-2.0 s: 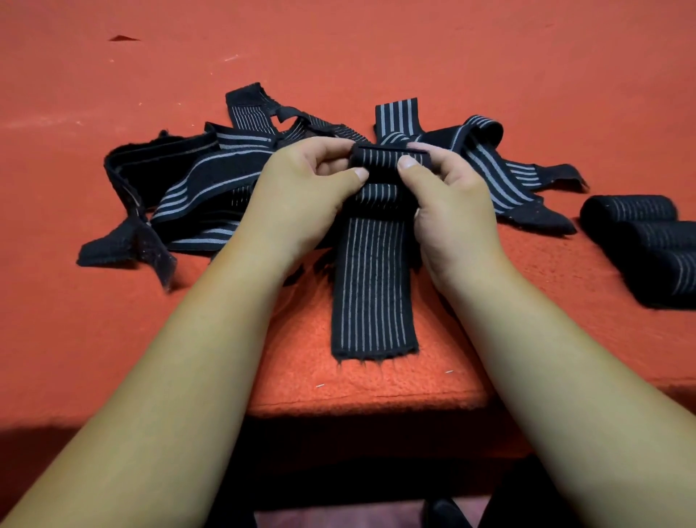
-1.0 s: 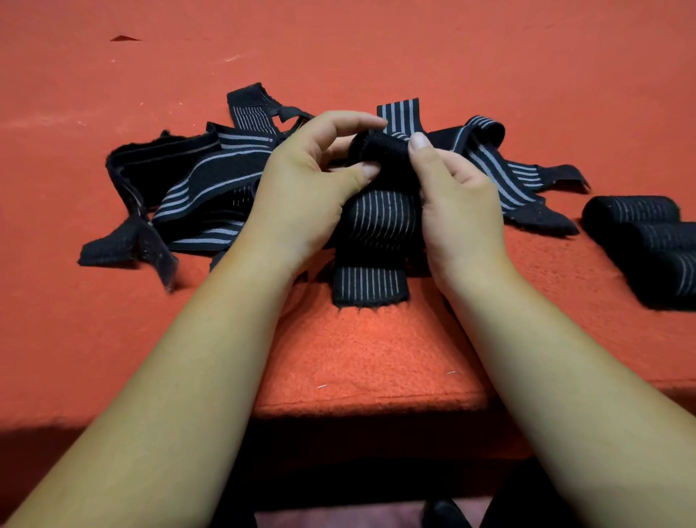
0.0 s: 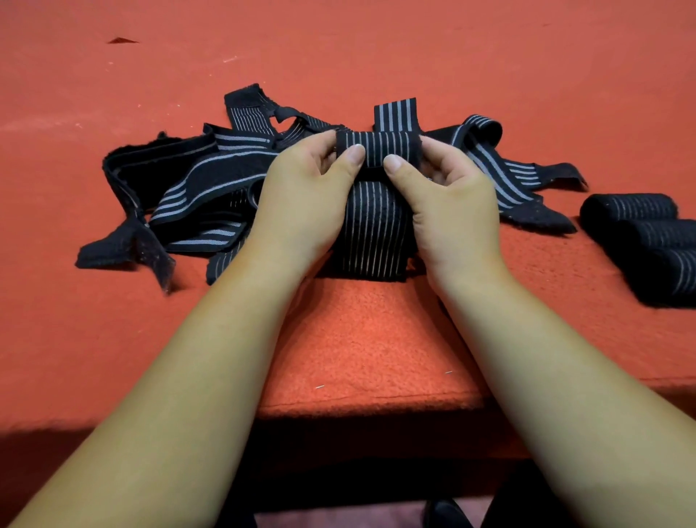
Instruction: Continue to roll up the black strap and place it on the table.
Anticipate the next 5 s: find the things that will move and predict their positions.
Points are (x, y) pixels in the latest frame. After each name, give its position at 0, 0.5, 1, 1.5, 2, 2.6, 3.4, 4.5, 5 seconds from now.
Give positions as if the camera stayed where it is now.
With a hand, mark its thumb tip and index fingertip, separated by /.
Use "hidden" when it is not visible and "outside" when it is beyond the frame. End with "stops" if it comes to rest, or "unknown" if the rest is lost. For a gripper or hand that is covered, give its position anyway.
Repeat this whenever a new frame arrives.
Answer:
black strap with thin white stripes: (376, 185) (373, 178) (381, 183) (394, 178) (386, 174) (399, 172) (419, 190) (691, 197) (636, 150)
left hand: (353, 154)/(369, 159) (356, 155)/(374, 159) (368, 182)/(369, 146) (382, 142)/(392, 159) (363, 170)/(371, 133) (375, 169)/(387, 190) (406, 194)/(401, 164) (674, 211)/(658, 196) (629, 141)/(618, 146)
right hand: (390, 163)/(403, 145) (394, 165)/(384, 147) (406, 135)/(381, 180) (421, 147)/(404, 150) (409, 144)/(381, 158) (423, 144)/(414, 151) (444, 169)/(432, 159) outside (680, 148)/(657, 158)

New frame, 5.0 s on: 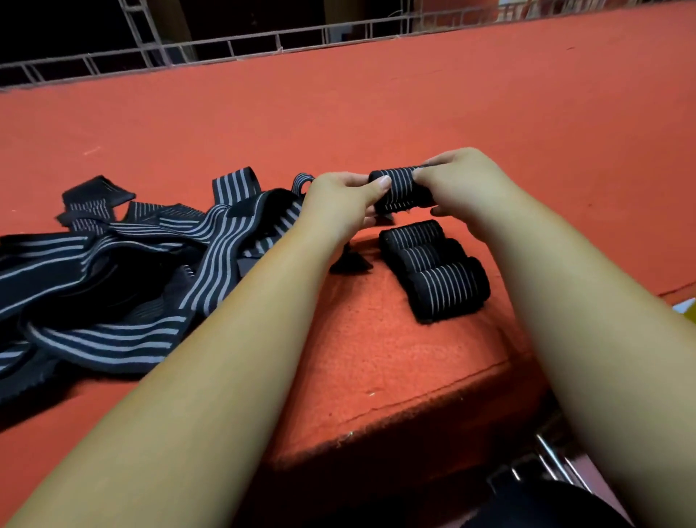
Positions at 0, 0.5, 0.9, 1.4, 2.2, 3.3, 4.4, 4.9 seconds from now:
black strap with thin white stripes: (400, 188) (399, 217) (396, 219) (387, 223) stops
double-layer black strap with thin white stripes: (27, 381) (27, 381) (27, 381) (27, 381) (27, 381) (45, 372) (52, 349) (101, 332)
black wrap with wide gray stripes: (234, 240) (234, 240) (234, 240) (221, 219) (40, 256) (162, 261) (152, 257) (152, 257)
left hand: (384, 185)/(383, 189) (392, 216)/(382, 236) (379, 219)/(381, 230) (296, 237)/(293, 236) (56, 285)/(94, 274) (36, 394)/(37, 366) (4, 318)/(49, 294) (8, 304)/(21, 297)
right hand: (419, 184)/(413, 193) (418, 209)/(417, 218) (406, 216)/(408, 226) (383, 181)/(375, 190) (136, 252)/(108, 269) (109, 325)/(117, 296) (33, 279)/(40, 293) (120, 288)/(140, 293)

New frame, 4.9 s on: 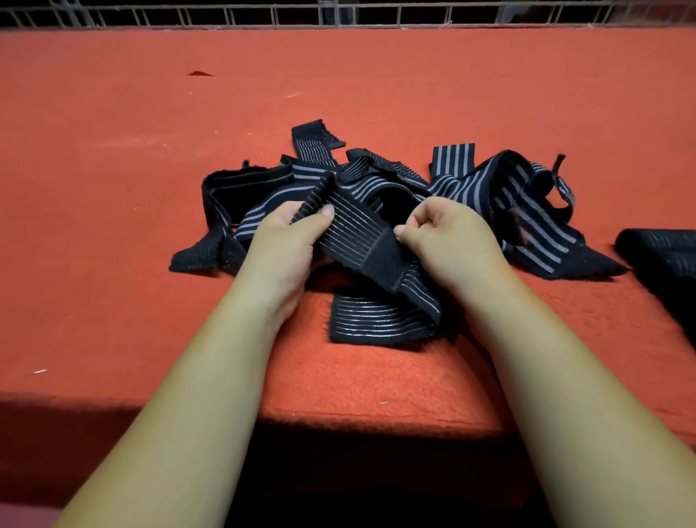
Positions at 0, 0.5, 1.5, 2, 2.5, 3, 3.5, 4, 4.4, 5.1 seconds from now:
double-layer black strap with thin white stripes: (375, 259) (353, 226) (361, 286) (359, 273) (370, 244) (356, 230) (360, 252) (362, 249) (389, 241) (387, 130)
left hand: (331, 215)/(336, 211) (345, 211)/(343, 200) (321, 260)/(327, 226) (325, 264)/(333, 230) (293, 226)/(315, 218) (311, 191)/(309, 187) (340, 218)/(342, 208) (332, 253)/(335, 226) (338, 241)/(356, 228) (332, 10)/outside
right hand: (399, 228)/(413, 237) (353, 251)/(363, 189) (351, 260)/(353, 278) (377, 247)/(376, 254) (405, 233)/(397, 246) (384, 217)/(388, 231) (374, 230)/(359, 237) (384, 216)/(374, 231) (413, 196)/(399, 201) (424, 46)/(403, 36)

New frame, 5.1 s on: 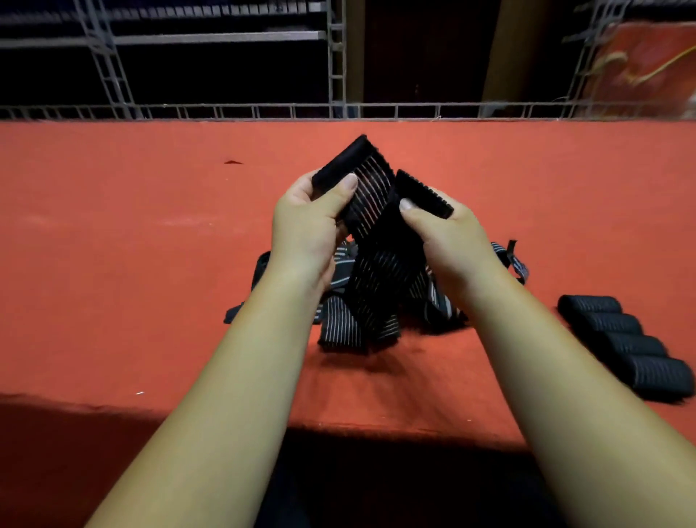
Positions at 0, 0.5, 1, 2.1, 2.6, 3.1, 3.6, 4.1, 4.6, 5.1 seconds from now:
double-layer black strap with thin white stripes: (381, 245) (401, 231) (393, 239) (402, 237) (411, 233) (411, 249) (432, 281) (389, 323) (384, 345) (381, 344)
left hand: (353, 186)/(350, 178) (349, 20)/(371, 29) outside outside/(411, 14) outside (363, 16)/(371, 6) (372, 103)/(380, 113) (390, 226)/(395, 225) (382, 257)/(387, 247) (378, 264)/(386, 254)
right hand: (399, 203)/(389, 198) (462, 39)/(441, 58) outside/(398, 36) outside/(426, 62) outside (440, 6)/outside (443, 100)/(405, 133) (423, 231)/(412, 230) (411, 247)/(400, 253) (404, 256)/(395, 260)

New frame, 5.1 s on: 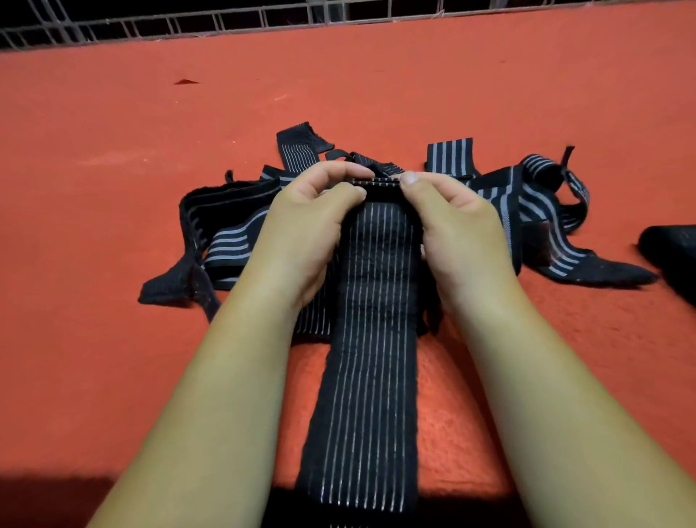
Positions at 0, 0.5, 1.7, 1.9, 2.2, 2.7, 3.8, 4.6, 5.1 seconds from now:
double-layer black strap with thin white stripes: (372, 327) (374, 329) (374, 323) (376, 319) (379, 320) (383, 310) (387, 273) (375, 262) (366, 255)
left hand: (361, 198)/(373, 180) (363, 195)/(365, 181) (362, 197)/(367, 181) (363, 204)/(371, 182) (364, 188)/(366, 186) (369, 185)/(366, 178) (367, 198)/(364, 168) (338, 190)/(334, 166) (321, 188)/(312, 163)
right hand: (405, 181)/(391, 189) (409, 198)/(405, 177) (403, 193)/(399, 189) (411, 176)/(402, 215) (411, 191)/(401, 185) (417, 182)/(407, 187) (424, 186)/(392, 186) (353, 225)/(354, 257) (360, 252)/(348, 256)

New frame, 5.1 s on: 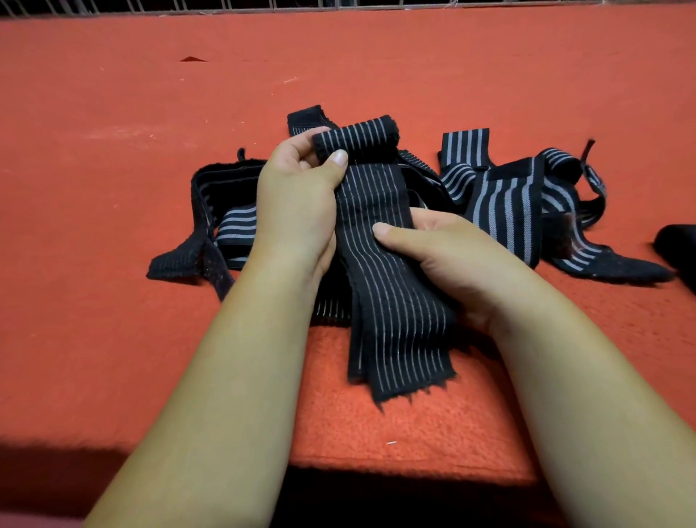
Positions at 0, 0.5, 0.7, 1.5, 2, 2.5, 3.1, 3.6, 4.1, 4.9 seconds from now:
double-layer black strap with thin white stripes: (383, 240) (378, 237) (376, 232) (395, 233) (401, 233) (408, 229) (402, 231) (399, 227) (398, 221) (393, 221)
left hand: (340, 169)/(332, 143) (332, 163)/(322, 140) (333, 165)/(324, 141) (376, 171)/(378, 142) (384, 169)/(388, 138) (390, 164)/(397, 131) (386, 193)/(404, 142) (390, 164)/(395, 155) (380, 162)/(383, 138) (366, 174)/(369, 138)
right hand: (379, 235)/(365, 240) (392, 290)/(356, 279) (383, 296)/(365, 285) (437, 165)/(432, 139) (449, 163)/(436, 136) (456, 156)/(425, 153) (446, 162)/(429, 154) (425, 188)/(410, 161) (406, 213)/(425, 141) (407, 169)/(398, 184)

